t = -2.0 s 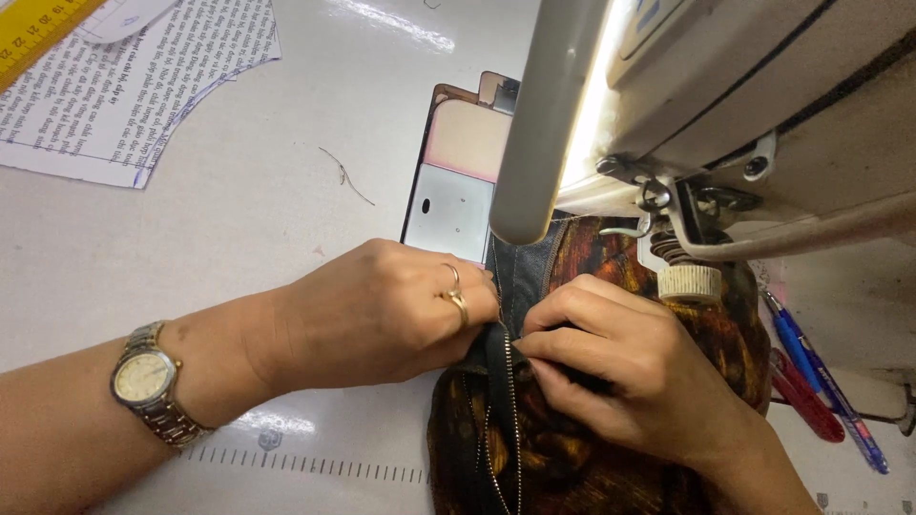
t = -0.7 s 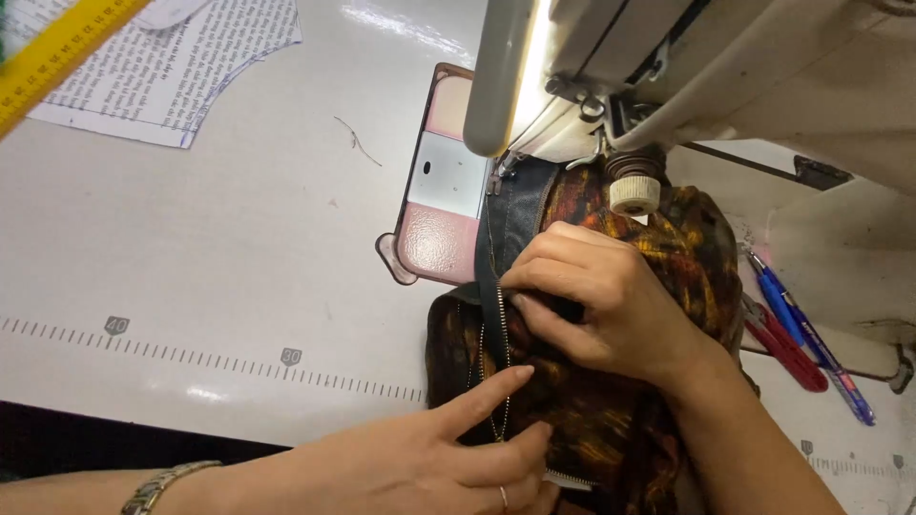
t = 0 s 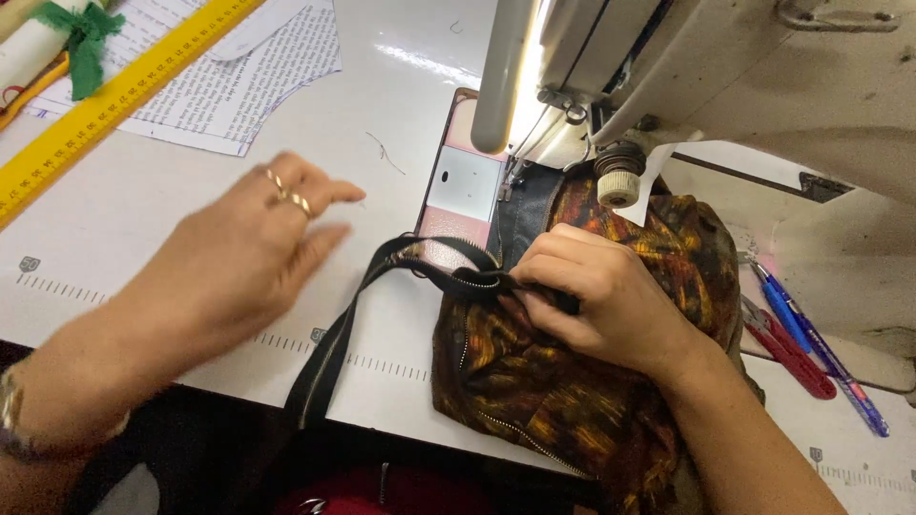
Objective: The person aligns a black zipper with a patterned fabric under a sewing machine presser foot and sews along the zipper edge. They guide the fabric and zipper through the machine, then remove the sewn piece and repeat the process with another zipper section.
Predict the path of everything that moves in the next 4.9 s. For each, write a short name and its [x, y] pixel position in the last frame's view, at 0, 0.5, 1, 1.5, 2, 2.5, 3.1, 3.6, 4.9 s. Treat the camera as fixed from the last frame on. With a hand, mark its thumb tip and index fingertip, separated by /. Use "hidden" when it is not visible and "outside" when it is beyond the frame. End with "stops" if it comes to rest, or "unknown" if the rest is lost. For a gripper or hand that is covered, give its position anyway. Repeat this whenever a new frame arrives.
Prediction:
black metal-toothed zipper: [375, 269] [273, 317] [336, 106] [367, 107] [369, 102] [351, 110] [347, 111] [347, 98] [345, 91]
brown and orange patterned fabric: [594, 351] [587, 347] [583, 350] [583, 335] [574, 324] [565, 299] [556, 302] [566, 306] [560, 299]
left hand: [347, 253]/[356, 206] [164, 337]/[185, 320] [297, 60]/[320, 74] [436, 220]/[449, 238] [468, 259]/[477, 260] [475, 268]/[463, 278] [471, 325]/[447, 283] [467, 268]/[423, 271] [477, 253]/[447, 239]
right hand: [514, 290]/[518, 289] [517, 292]/[509, 291] [508, 298]/[509, 298] [505, 296]/[506, 295] [504, 293]/[501, 288] [502, 296]/[493, 287] [495, 292]/[486, 285] [498, 285]/[496, 281] [501, 266]/[500, 253]

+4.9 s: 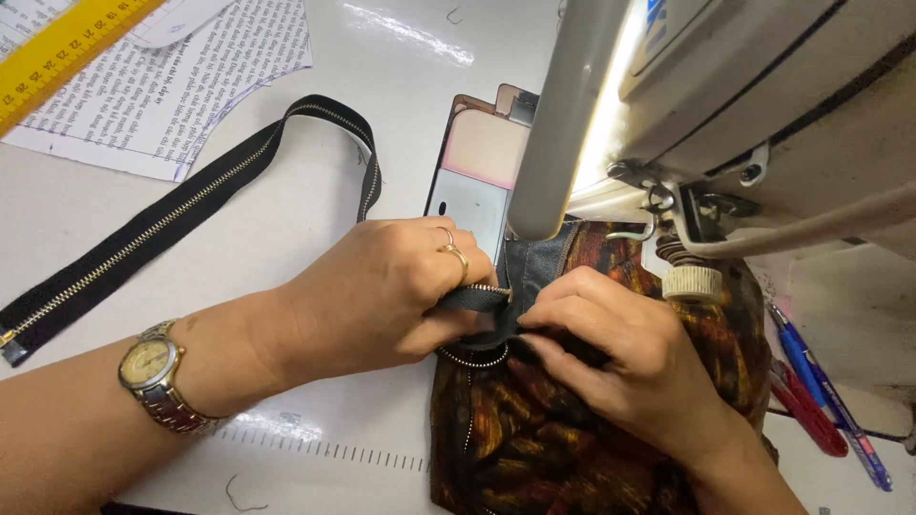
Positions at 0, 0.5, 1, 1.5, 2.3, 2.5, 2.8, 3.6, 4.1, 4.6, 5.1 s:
brown and orange patterned fabric: [601, 389] [596, 381] [592, 375] [590, 375] [589, 373] [588, 373] [589, 374] [589, 365] [587, 358] stops
left hand: [493, 318]/[457, 301] [491, 312]/[460, 296] [498, 304]/[465, 292] [496, 330]/[467, 310] [462, 331]/[439, 338] [458, 333]/[458, 341] [451, 330]/[443, 337] [493, 297]/[492, 302] [494, 289]/[480, 310] [502, 293]/[484, 316] [504, 298]/[469, 327]
right hand: [524, 337]/[524, 322] [525, 328]/[506, 312] [538, 323]/[511, 305] [536, 360]/[526, 371] [518, 378]/[514, 361] [503, 393]/[511, 322] [488, 393]/[503, 320] [498, 389]/[518, 309] [505, 383]/[536, 300] [508, 388]/[525, 286] [505, 387]/[512, 286]

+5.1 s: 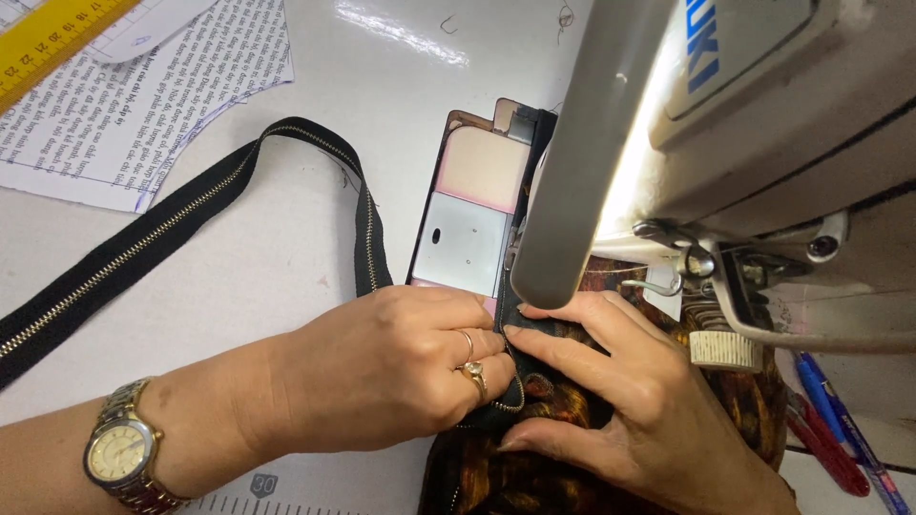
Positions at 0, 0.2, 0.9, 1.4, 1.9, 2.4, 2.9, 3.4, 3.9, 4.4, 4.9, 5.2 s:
brown and orange patterned fabric: [601, 411] [603, 412] [601, 415] [603, 415] [603, 414] [606, 423] [610, 426] [616, 430] [612, 458] [612, 445] [606, 437] [606, 433]
white card strip: [663, 290] [663, 290] [663, 290] [663, 290] [663, 290] [663, 290] [663, 290] [661, 292] [583, 358] [559, 338] [544, 327] [539, 323]
left hand: [503, 348]/[463, 380] [502, 350]/[460, 381] [506, 362]/[463, 388] [510, 366]/[464, 389] [506, 366]/[469, 388] [478, 383]/[465, 343] [498, 375]/[493, 334] [494, 381]/[501, 326] [500, 373]/[483, 339] [489, 364]/[469, 334] stops
right hand: [504, 443]/[512, 329] [502, 443]/[513, 327] [501, 443]/[513, 320] [496, 438]/[513, 323] [497, 438]/[514, 326] [497, 441]/[512, 330] [499, 448]/[509, 336] [625, 317]/[695, 330] [652, 386]/[558, 350] [593, 372]/[532, 334] [568, 336]/[532, 309] [567, 335]/[531, 309]

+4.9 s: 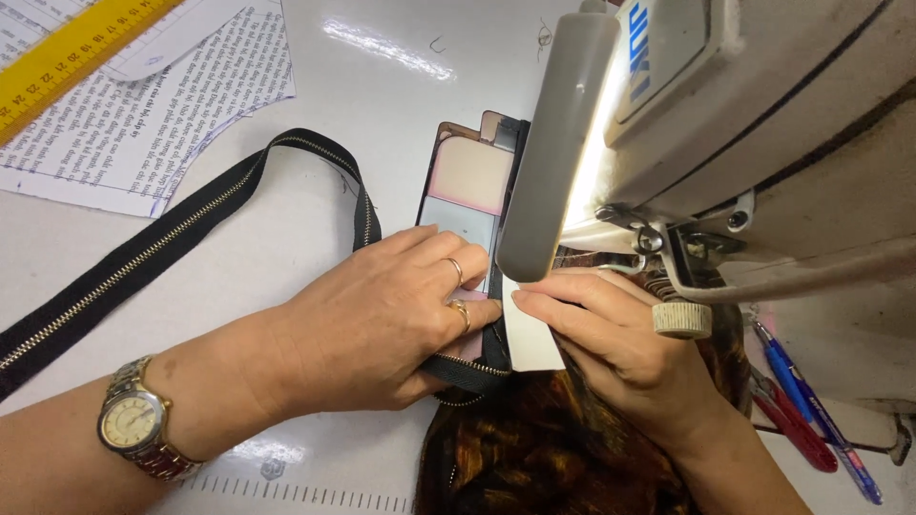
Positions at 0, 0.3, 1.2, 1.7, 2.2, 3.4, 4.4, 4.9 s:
brown and orange patterned fabric: [587, 408] [588, 405] [581, 410] [583, 409] [582, 408] [577, 400] [578, 395] [577, 389]
left hand: [478, 346]/[462, 320] [481, 345]/[458, 322] [482, 346]/[483, 312] [489, 339]/[480, 317] [487, 333]/[473, 321] [474, 324]/[466, 304] [468, 307]/[466, 286] [478, 291]/[461, 294]
right hand: [551, 320]/[519, 296] [551, 319]/[518, 296] [541, 324]/[517, 299] [544, 317]/[516, 299] [542, 315]/[517, 300] [535, 299]/[510, 297] [542, 289]/[511, 286] [543, 289]/[511, 282]

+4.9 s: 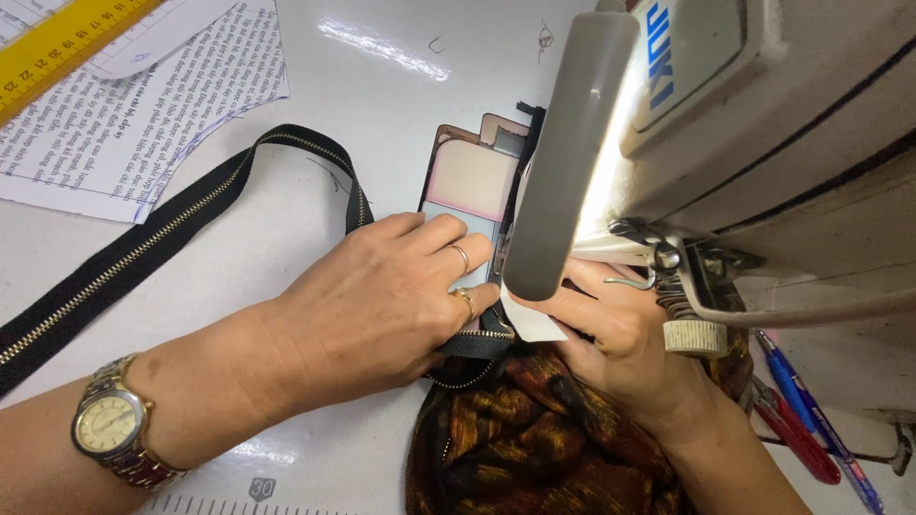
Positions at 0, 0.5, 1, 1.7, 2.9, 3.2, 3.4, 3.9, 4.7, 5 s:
black metal-toothed zipper: [301, 137] [298, 133] [298, 130] [287, 132] [263, 138] [276, 139] [268, 148] [275, 368] outside outside
brown and orange patterned fabric: [580, 401] [580, 396] [579, 401] [582, 413] [584, 416] [584, 416] [584, 416] [598, 433] [608, 432] [600, 441]
white card strip: [524, 305] [526, 303] [524, 304] [522, 308] [605, 298] hidden hidden hidden hidden hidden
left hand: [479, 301]/[461, 303] [463, 304]/[469, 295] [473, 311]/[448, 317] [431, 382]/[437, 321] [423, 325]/[423, 266] [376, 363]/[381, 324] [389, 322]/[366, 328] [346, 327]/[366, 336] outside [412, 464]/[406, 455]
right hand: [545, 298]/[513, 291] [552, 303]/[526, 299] [545, 302]/[515, 290] [545, 319]/[523, 309] [655, 323]/[666, 357] [737, 346]/[749, 292] [618, 463]/[600, 426] outside/[391, 514] [518, 466]/[490, 406] [526, 458]/[499, 426]

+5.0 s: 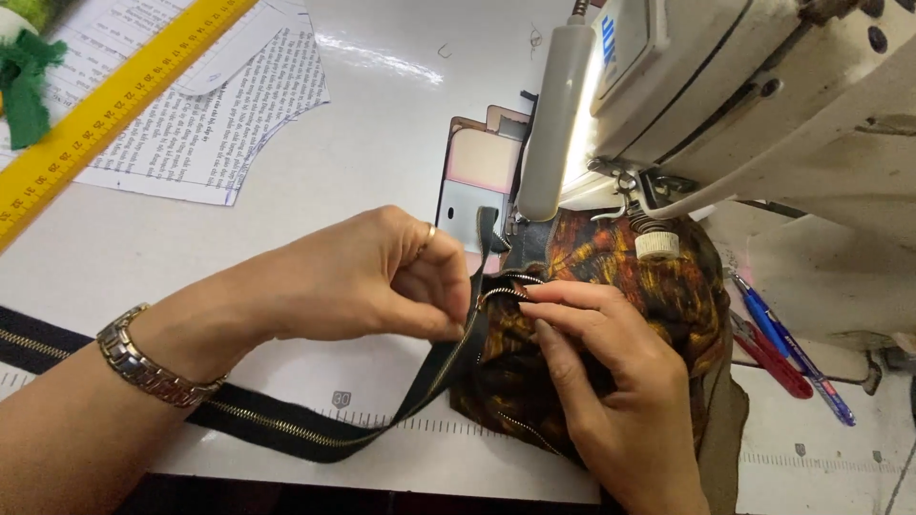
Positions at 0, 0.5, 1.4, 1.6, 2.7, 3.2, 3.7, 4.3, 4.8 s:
black metal-toothed zipper: [341, 442] [342, 416] [362, 385] [372, 390] [359, 416] [356, 449] [357, 461] [392, 440] [409, 445]
left hand: [461, 344]/[457, 334] [469, 318]/[468, 318] [483, 329]/[464, 290] [480, 347]/[467, 323] [480, 331]/[492, 332] [475, 357]/[478, 351] [476, 368]/[478, 373] [507, 348]/[504, 366] [493, 334]/[489, 341]
right hand: [542, 328]/[521, 310] [501, 310]/[487, 302] [505, 320]/[498, 298] [507, 336]/[498, 321] [519, 329]/[509, 296] [500, 342]/[494, 320] [504, 337]/[507, 341] [520, 333]/[525, 343] [555, 316]/[543, 290]

